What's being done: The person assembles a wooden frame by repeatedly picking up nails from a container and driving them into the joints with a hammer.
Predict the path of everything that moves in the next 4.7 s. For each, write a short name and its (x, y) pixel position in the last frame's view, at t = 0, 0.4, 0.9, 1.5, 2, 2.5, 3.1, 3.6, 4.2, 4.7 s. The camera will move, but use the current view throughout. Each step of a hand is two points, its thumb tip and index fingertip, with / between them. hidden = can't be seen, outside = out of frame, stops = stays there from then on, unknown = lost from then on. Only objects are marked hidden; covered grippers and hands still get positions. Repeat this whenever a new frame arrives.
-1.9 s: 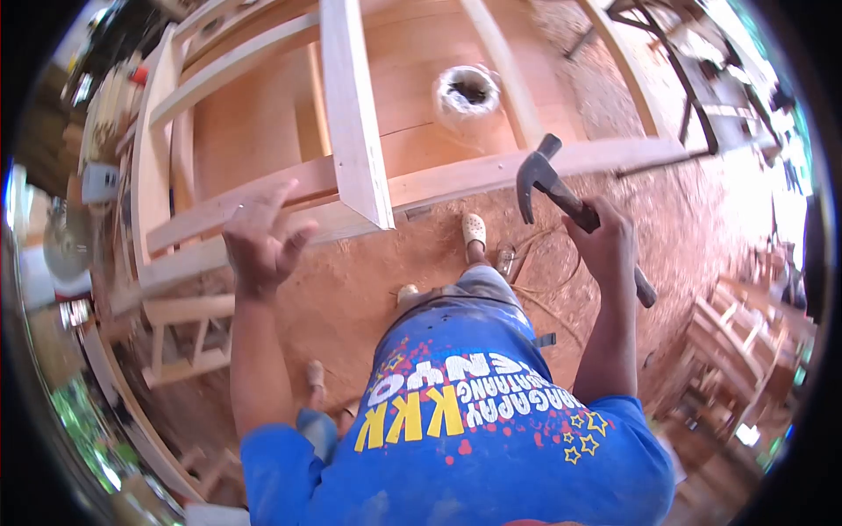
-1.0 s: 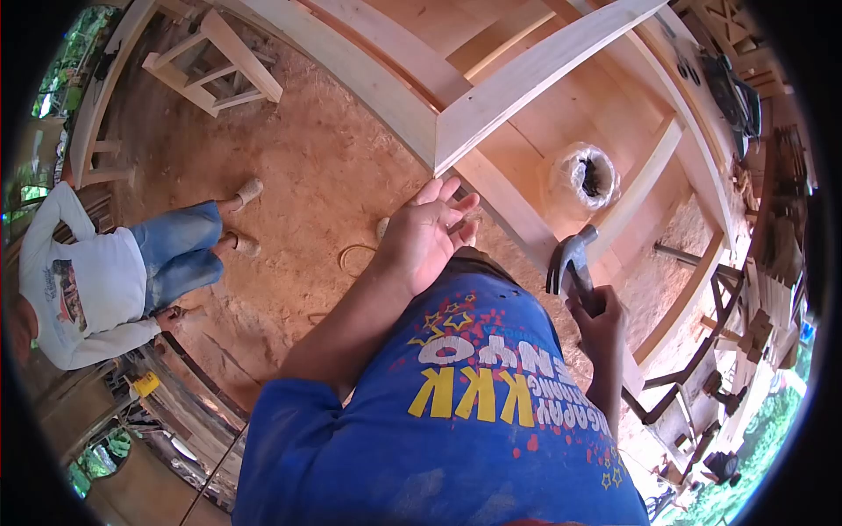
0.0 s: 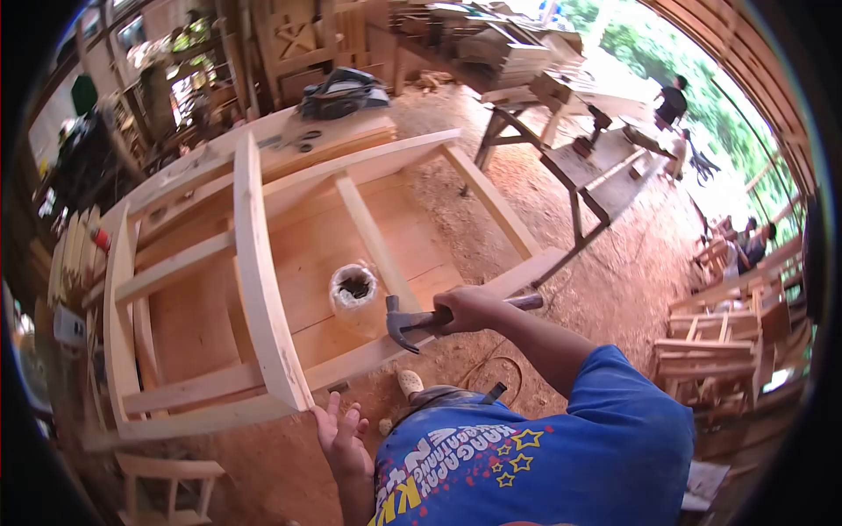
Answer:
claw hammer with wooden handle: (450, 316) (453, 315) (454, 306) (458, 309) (460, 303) (461, 306) (464, 309) (463, 302) (444, 316) (420, 325)
left hand: (352, 413)/(314, 402) (360, 407)/(364, 411) (355, 290)/(359, 299) (353, 304)/(351, 301) (346, 284)/(341, 274) (373, 291)/(366, 272) (393, 280)/(387, 266) (391, 319)/(393, 313) (252, 423)/(258, 416) (185, 405)/(189, 396)
right hand: (438, 333)/(444, 313) (441, 333)/(445, 312) (450, 321)/(452, 304) (458, 319)/(448, 305) (459, 319)/(450, 304) (457, 323)/(448, 306) (455, 324)/(449, 307) (455, 325)/(452, 306) (451, 332)/(447, 306) (361, 305)/(355, 282)

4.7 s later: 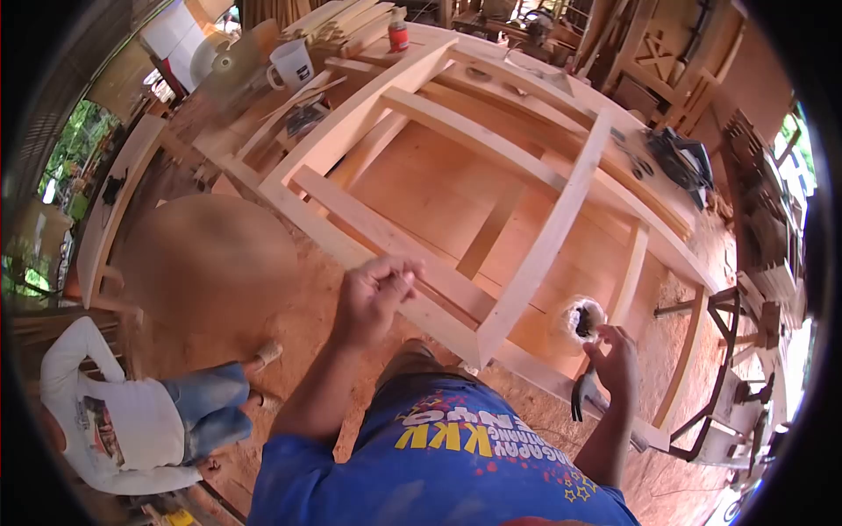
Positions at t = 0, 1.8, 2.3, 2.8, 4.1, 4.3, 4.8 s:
claw hammer with wooden handle: (599, 405) hidden (614, 434) (599, 425) (388, 470) (358, 471) (313, 448)

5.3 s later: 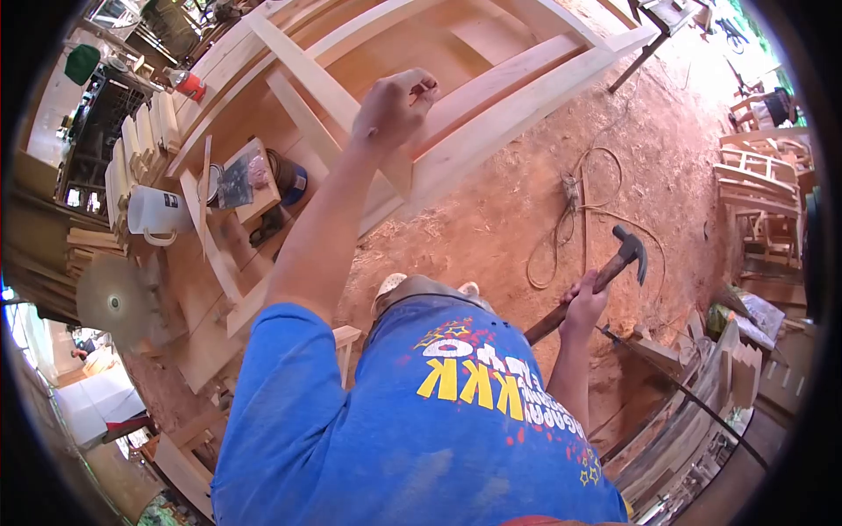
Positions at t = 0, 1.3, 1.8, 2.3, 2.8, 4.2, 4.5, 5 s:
claw hammer with wooden handle: (595, 283) (418, 330) (420, 335) (402, 317) (406, 321) (422, 343) (434, 354) (396, 325)
left hand: (434, 93)/(433, 87) (440, 222)/(444, 217) (436, 221)/(441, 217) (434, 220)/(439, 216) (388, 202)/(435, 154) (390, 191)/(401, 157) stops
right hand: (594, 268)/(587, 280) (422, 317)/(416, 321) (423, 322)/(411, 324) (410, 307)/(398, 313) (414, 312)/(404, 313) (434, 331)/(414, 331) (435, 331)/(419, 330) (404, 316)/(390, 320)

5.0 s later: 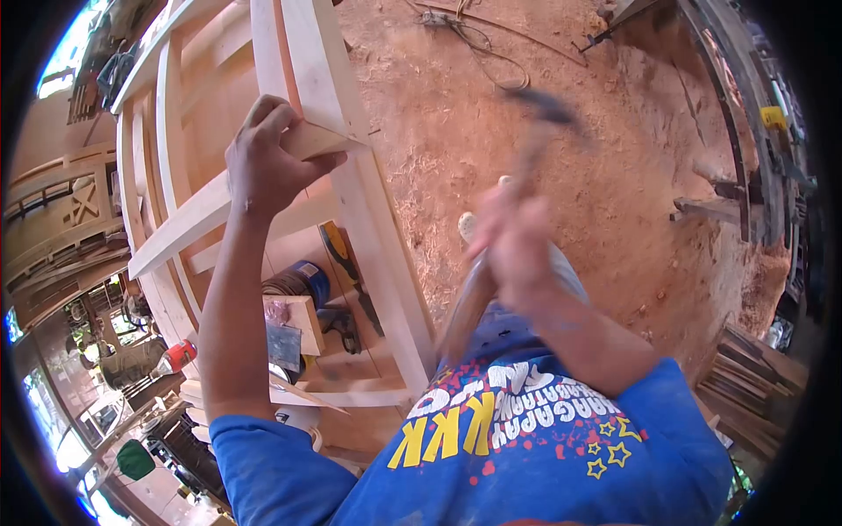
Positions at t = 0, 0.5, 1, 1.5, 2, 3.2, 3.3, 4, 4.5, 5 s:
claw hammer with wooden handle: (510, 204) (435, 220) (491, 197) (512, 178) (423, 224) (423, 216) (431, 201) (601, 170) (539, 11) (511, 11)
left hand: (337, 158)/(297, 128) (329, 161)/(293, 134) (327, 159)/(289, 137) (328, 163)/(289, 138) (327, 163)/(289, 138) (330, 153)/(289, 127) (331, 152)/(289, 127) (264, 42)/(250, 52) outside outside
right hand: (502, 187)/(500, 210) (427, 218)/(436, 233) (465, 194)/(468, 205) (467, 181)/(470, 185) (405, 235)/(415, 235) (406, 227)/(416, 233) (412, 217)/(420, 221) (583, 147)/(583, 153) (532, 20)/(534, 22) (491, 9)/(492, 12)

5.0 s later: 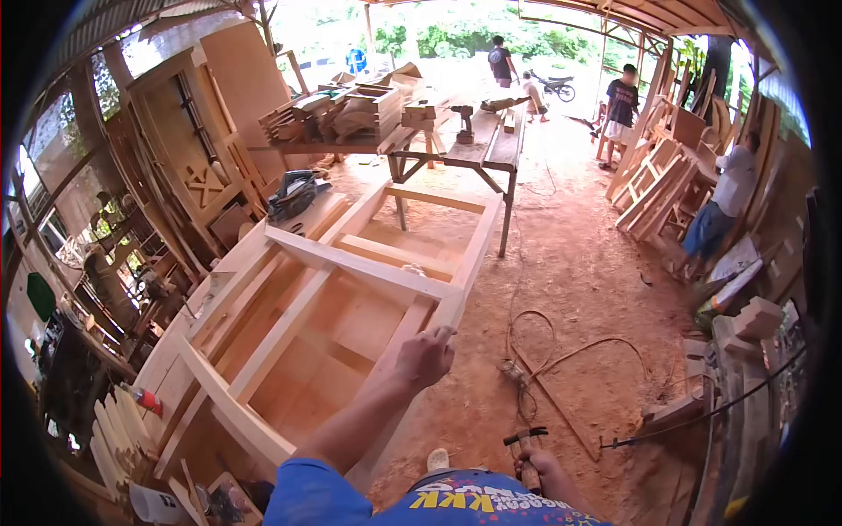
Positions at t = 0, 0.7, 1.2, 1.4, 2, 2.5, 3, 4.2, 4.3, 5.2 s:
claw hammer with wooden handle: (529, 464) (514, 409) (521, 400) (519, 402) (517, 398) (516, 397) (517, 418) (510, 458) (513, 456) (512, 446)
thin metal nail: (453, 333) (466, 341) (463, 328) hidden hidden hidden hidden (480, 334) stops
left hand: (451, 345)/(451, 334) (458, 346)/(465, 342) (448, 342)/(462, 329) (448, 335)/(458, 321) (448, 332)/(456, 322) (461, 337)/(462, 333) (473, 338)/(476, 335) (476, 337)/(475, 334) (476, 337)/(474, 335) (476, 330)/(471, 331)
right hand: (518, 456)/(517, 458) (502, 406)/(502, 408) (510, 398)/(510, 401) (509, 400)/(507, 403) (505, 396)/(505, 400) (502, 394)/(502, 398) (504, 412)/(503, 413) (503, 453)/(501, 456) (504, 453)/(502, 456) (503, 446)/(501, 451)

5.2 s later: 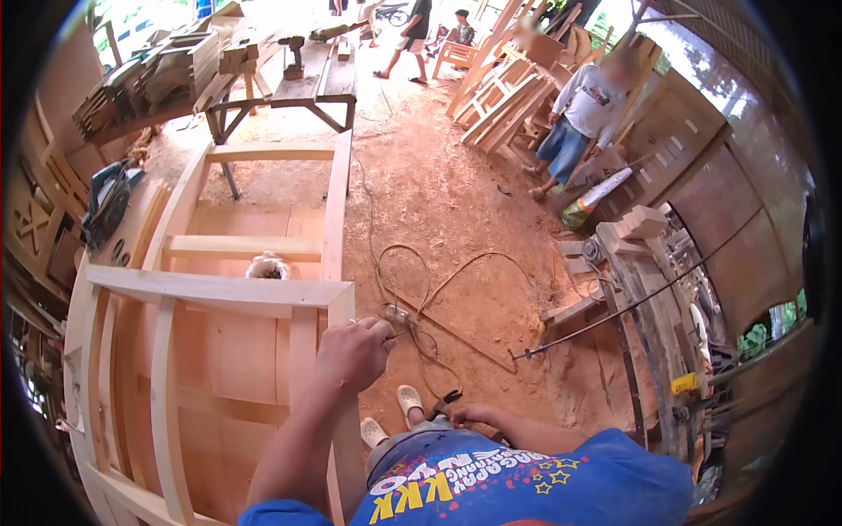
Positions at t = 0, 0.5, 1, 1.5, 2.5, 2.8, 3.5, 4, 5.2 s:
claw hammer with wooden handle: (458, 414) (451, 412) (452, 409) (448, 410) (465, 355) (456, 381) (451, 371) (462, 352) (415, 359)
thin metal nail: (392, 338) (395, 337) (397, 340) (399, 332) hidden hidden hidden (268, 346) hidden
left hand: (393, 340)/(385, 340) (397, 341)/(388, 340) (395, 343)/(392, 341) (391, 339)/(389, 333) (380, 290)/(376, 286) (372, 297)/(367, 294) (365, 266)/(355, 264) (279, 352)/(269, 342) (334, 386)/(283, 364)
right hand: (449, 418)/(450, 424) (439, 410)/(438, 415) (440, 413)/(439, 415) (442, 412)/(440, 417) (459, 366)/(456, 363) (453, 389)/(450, 388) (442, 382)/(442, 385) (450, 367)/(460, 366) (405, 381)/(418, 378)

